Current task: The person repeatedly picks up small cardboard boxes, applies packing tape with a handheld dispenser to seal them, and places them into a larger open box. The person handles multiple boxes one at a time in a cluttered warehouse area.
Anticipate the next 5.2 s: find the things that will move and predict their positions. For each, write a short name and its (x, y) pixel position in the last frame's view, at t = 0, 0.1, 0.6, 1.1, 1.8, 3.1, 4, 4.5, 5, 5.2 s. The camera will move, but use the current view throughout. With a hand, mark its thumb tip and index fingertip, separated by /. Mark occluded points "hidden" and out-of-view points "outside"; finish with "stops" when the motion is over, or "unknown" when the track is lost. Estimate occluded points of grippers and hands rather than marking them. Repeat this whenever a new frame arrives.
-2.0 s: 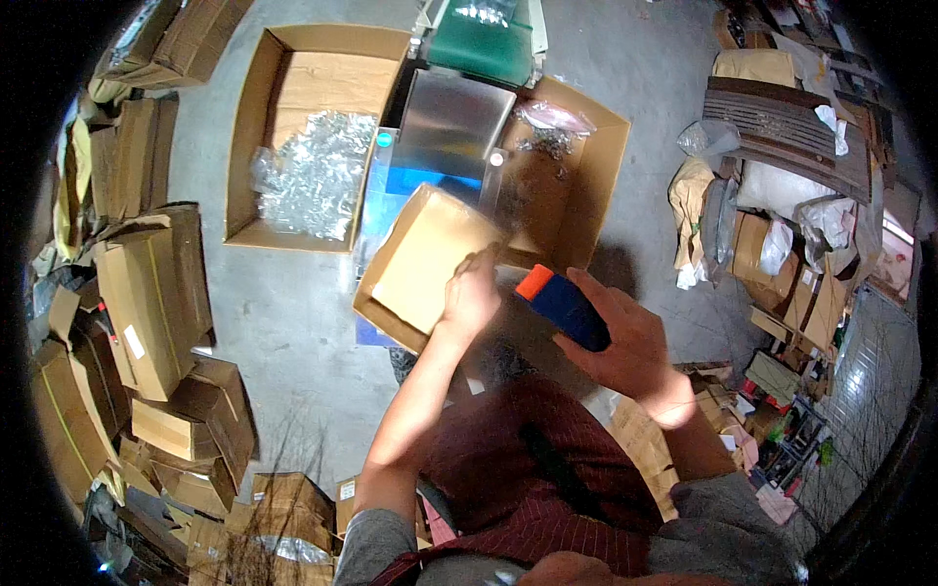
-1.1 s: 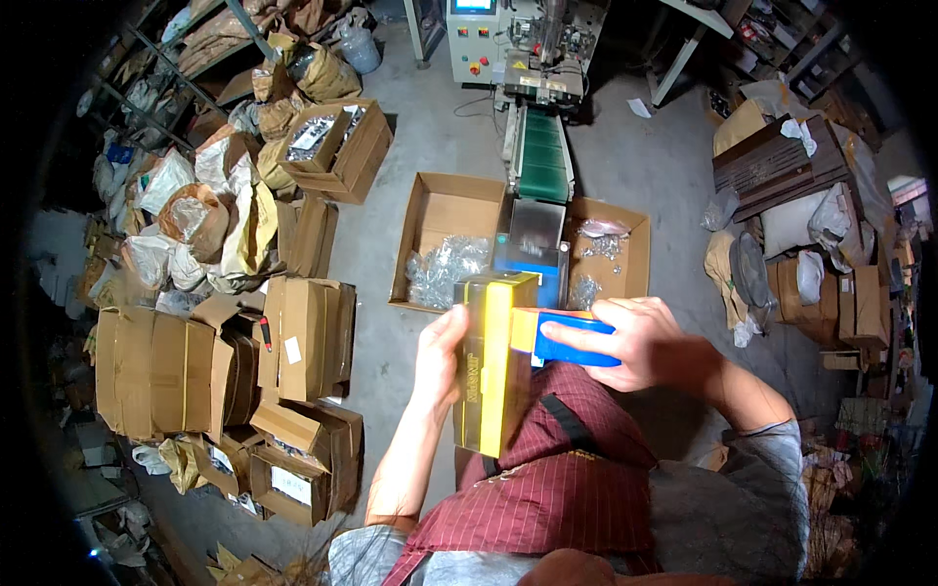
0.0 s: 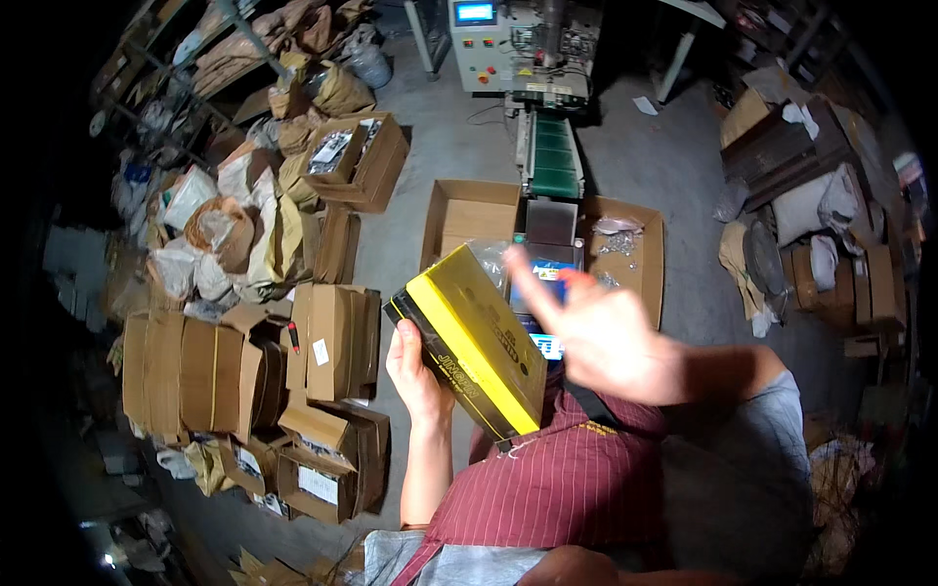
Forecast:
small yellow cardboard box: (472, 343) (479, 338) (523, 368) (542, 305) (543, 281) (555, 296) (551, 292) (557, 296) (549, 295) (546, 289)
blue and orange tape dispenser: (575, 284) (560, 314) (589, 360) (617, 337) (621, 271) (605, 266) (599, 266) (597, 266) (599, 269) (611, 273)
left hand: (403, 323)/(426, 306) (421, 311)/(444, 299) (479, 327)/(500, 324) (571, 297)/(561, 302) (578, 272)/(591, 286) (586, 292)/(586, 298) (580, 289)/(578, 287) (583, 296)/(584, 301) (592, 304)/(584, 289) (590, 300)/(585, 288)
right hand: (581, 339)/(523, 255) (526, 347)/(476, 296) (549, 379)/(531, 319) (623, 346)/(623, 328) (631, 283)/(626, 255) (618, 272)/(601, 252) (610, 274)/(596, 252) (606, 273)/(598, 245) (608, 278)/(597, 250) (625, 284)/(608, 261)

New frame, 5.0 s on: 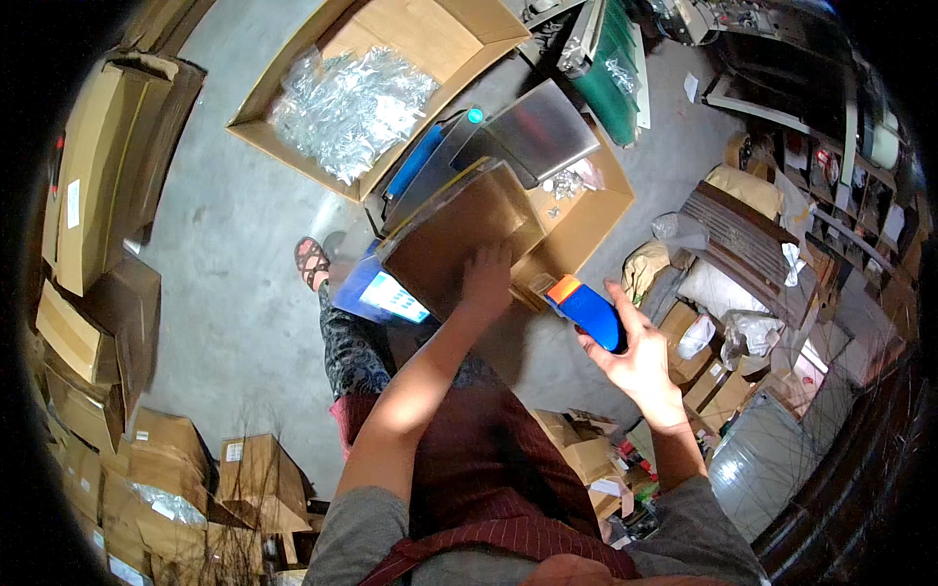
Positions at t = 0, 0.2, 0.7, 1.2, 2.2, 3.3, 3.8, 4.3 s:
small yellow cardboard box: (459, 237) (461, 229) (586, 392) outside hidden hidden hidden hidden
blue and orange tape dispenser: (586, 312) (595, 331) (670, 399) outside hidden hidden outside outside
left hand: (501, 275)/(505, 246) (505, 272)/(508, 248) (553, 360)/(567, 316) outside unknown
right hand: (589, 339)/(607, 284) (600, 362)/(607, 314) (656, 424)/(673, 396) outside unknown

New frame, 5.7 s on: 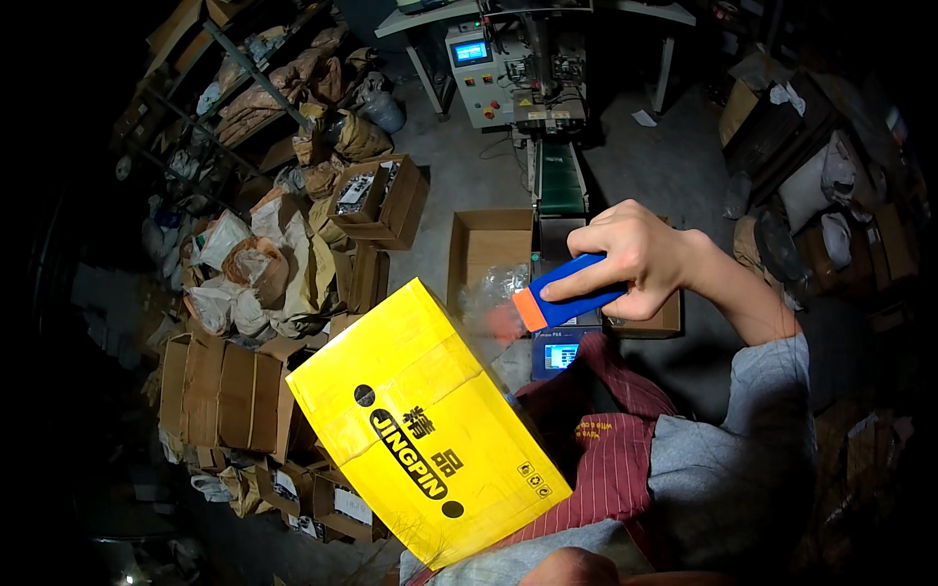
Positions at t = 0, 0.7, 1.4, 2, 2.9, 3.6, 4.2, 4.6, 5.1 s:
small yellow cardboard box: (427, 425) (515, 349) (564, 336) (554, 334) (554, 334) (589, 316) (581, 306) stops
blue and orange tape dispenser: (567, 293) (599, 290) (641, 321) (627, 316) (603, 312) (626, 295) (622, 276) (629, 278) (631, 264)
roll of packing tape: hidden hidden hidden hidden (613, 324) (634, 307) (634, 283) (641, 286) hidden
left hand: (392, 368)/(431, 334) (477, 328)/(506, 313) (535, 304)/(540, 307) (582, 367)/(582, 366) (620, 335)/(618, 333) (623, 324)/(590, 317) (608, 314)/(569, 301) stops
right hand: (609, 299)/(554, 297) (628, 296)/(607, 268) (661, 326)/(647, 304) (633, 325)/(635, 306) (605, 315)/(603, 297) (629, 295)/(623, 281) (625, 278)/(616, 266) (635, 282)/(624, 271) (642, 271)/(624, 262)

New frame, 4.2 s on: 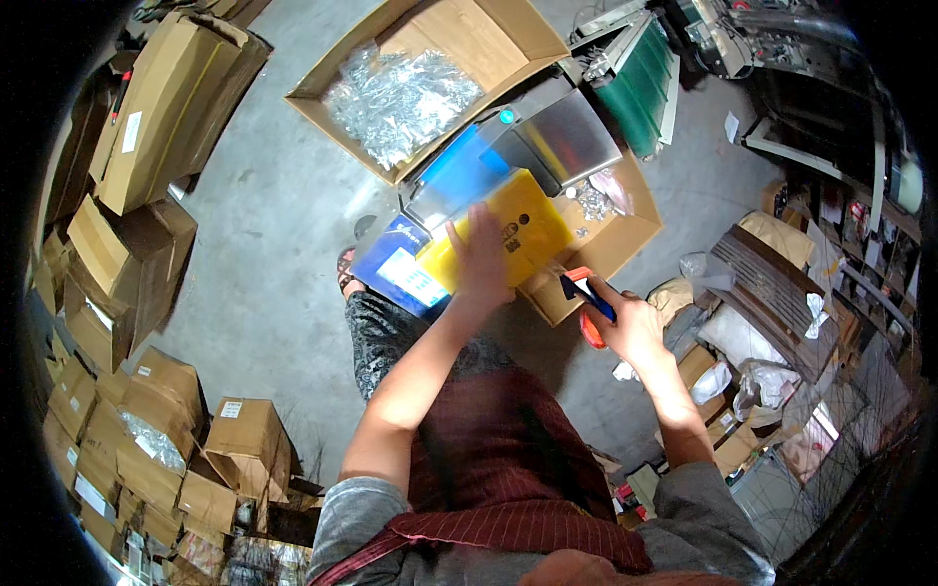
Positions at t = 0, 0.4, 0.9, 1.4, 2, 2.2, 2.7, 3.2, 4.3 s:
blue and orange tape dispenser: (589, 302) (590, 313) (624, 340) (571, 298) (554, 288) (569, 306) (573, 312) (557, 299) (561, 275)
roll of packing tape: (591, 330) (593, 343) hidden hidden hidden hidden (573, 339) hidden hidden
left hand: (515, 282)/(489, 218) (514, 286)/(484, 226) (513, 284)/(482, 224) (509, 284)/(481, 222) (528, 314)/(527, 294) (533, 319)/(532, 314) (568, 338)/(574, 334) (557, 322)/(551, 316) (568, 299)/(560, 299)
right hand: (590, 311)/(596, 278) (593, 329)/(596, 295) (623, 367)/(620, 327) (573, 315)/(573, 296) (556, 305)/(555, 285) (569, 323)/(570, 298) (572, 322)/(579, 292) (558, 309)/(564, 282) (559, 287)/(556, 265)

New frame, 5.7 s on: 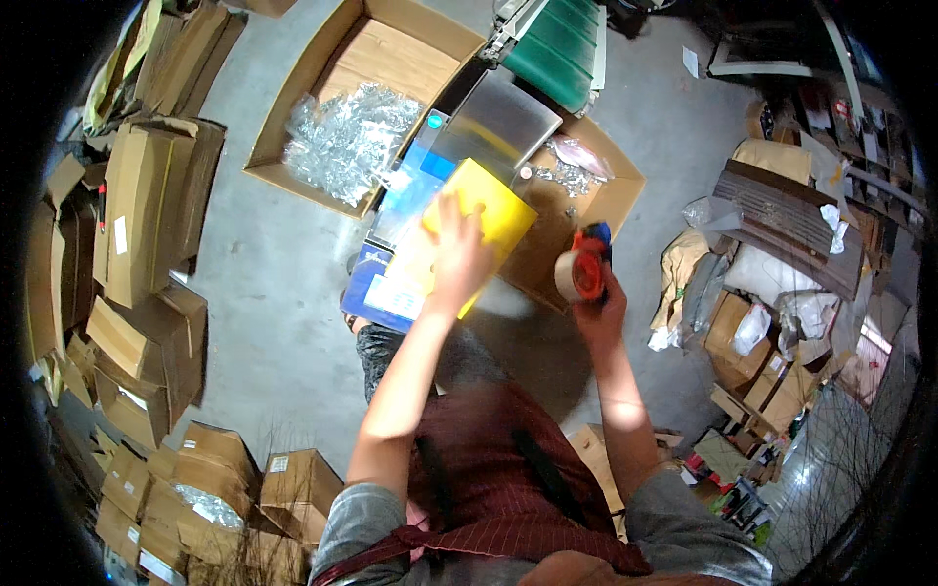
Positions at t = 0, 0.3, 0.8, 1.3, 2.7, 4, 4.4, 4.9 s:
small yellow cardboard box: (462, 237) (462, 237) (494, 230) (461, 253) (426, 255) (342, 263) (379, 272) (414, 224)
blue and orange tape dispenser: (591, 261) (541, 174) (562, 233) (644, 280) (524, 258) (588, 283) (578, 291) (585, 264)
roll of packing tape: (577, 275) (525, 182) (552, 249) (633, 295) (516, 269) (577, 298) (572, 303) (575, 277)
left hand: (480, 239)/(463, 204) (382, 256)/(400, 266) (441, 284)/(427, 247) (510, 325)/(518, 305) (474, 316)/(473, 294) (251, 291)/(280, 271) (254, 296)/(287, 279) (477, 298)/(462, 300)
right hand: (607, 266)/(592, 253) (552, 181)/(541, 174) (588, 242)/(567, 223) (657, 294)/(639, 275) (546, 261)/(526, 244) (608, 293)/(595, 278) (601, 296)/(585, 283) (606, 272)/(591, 261)

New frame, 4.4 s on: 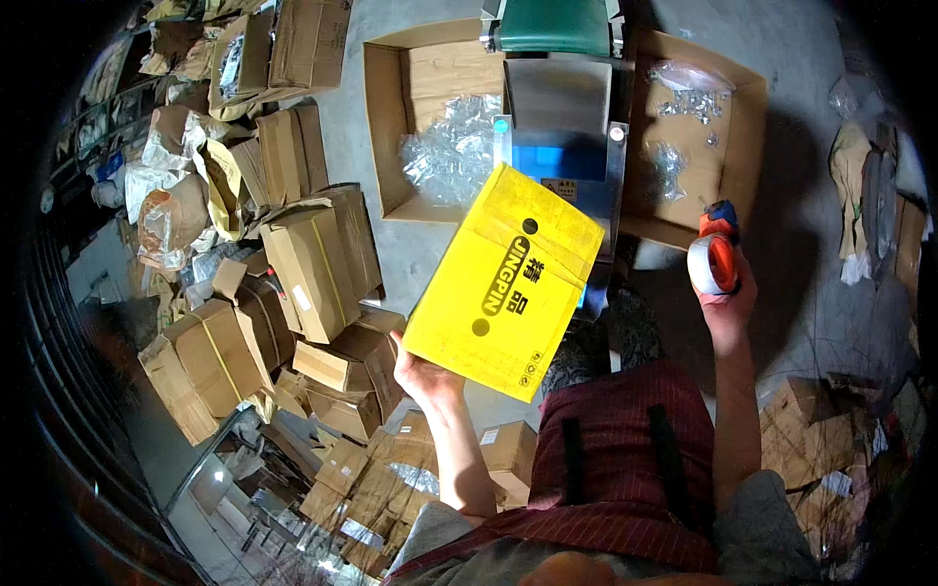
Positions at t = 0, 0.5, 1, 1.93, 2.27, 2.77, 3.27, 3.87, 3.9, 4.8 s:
small yellow cardboard box: (504, 281) (521, 231) (547, 238) (547, 238) (547, 238) (547, 238) (547, 238) hidden hidden hidden
blue and orange tape dispenser: (717, 251) (715, 219) (638, 247) (557, 480) (591, 500) (733, 478) (873, 405) hidden hidden hidden
roll of packing tape: (712, 267) (708, 237) (628, 273) (498, 486) (562, 479) (691, 487) (850, 354) (895, 174) hidden hidden
left hand: (392, 335)/(413, 316) (596, 288)/(581, 293) (611, 297)/(599, 263) (501, 497)/(492, 479) (568, 489)/(557, 475) (675, 501)/(681, 486) (835, 371)/(837, 359) (892, 202)/(889, 197) (901, 197)/(897, 192) unknown
right hand: (742, 253)/(723, 239) (738, 224)/(723, 213) (659, 260)/(643, 233) (570, 485)/(559, 478) (597, 509)/(586, 498) (728, 485)/(713, 486) (870, 414)/(866, 397) unknown

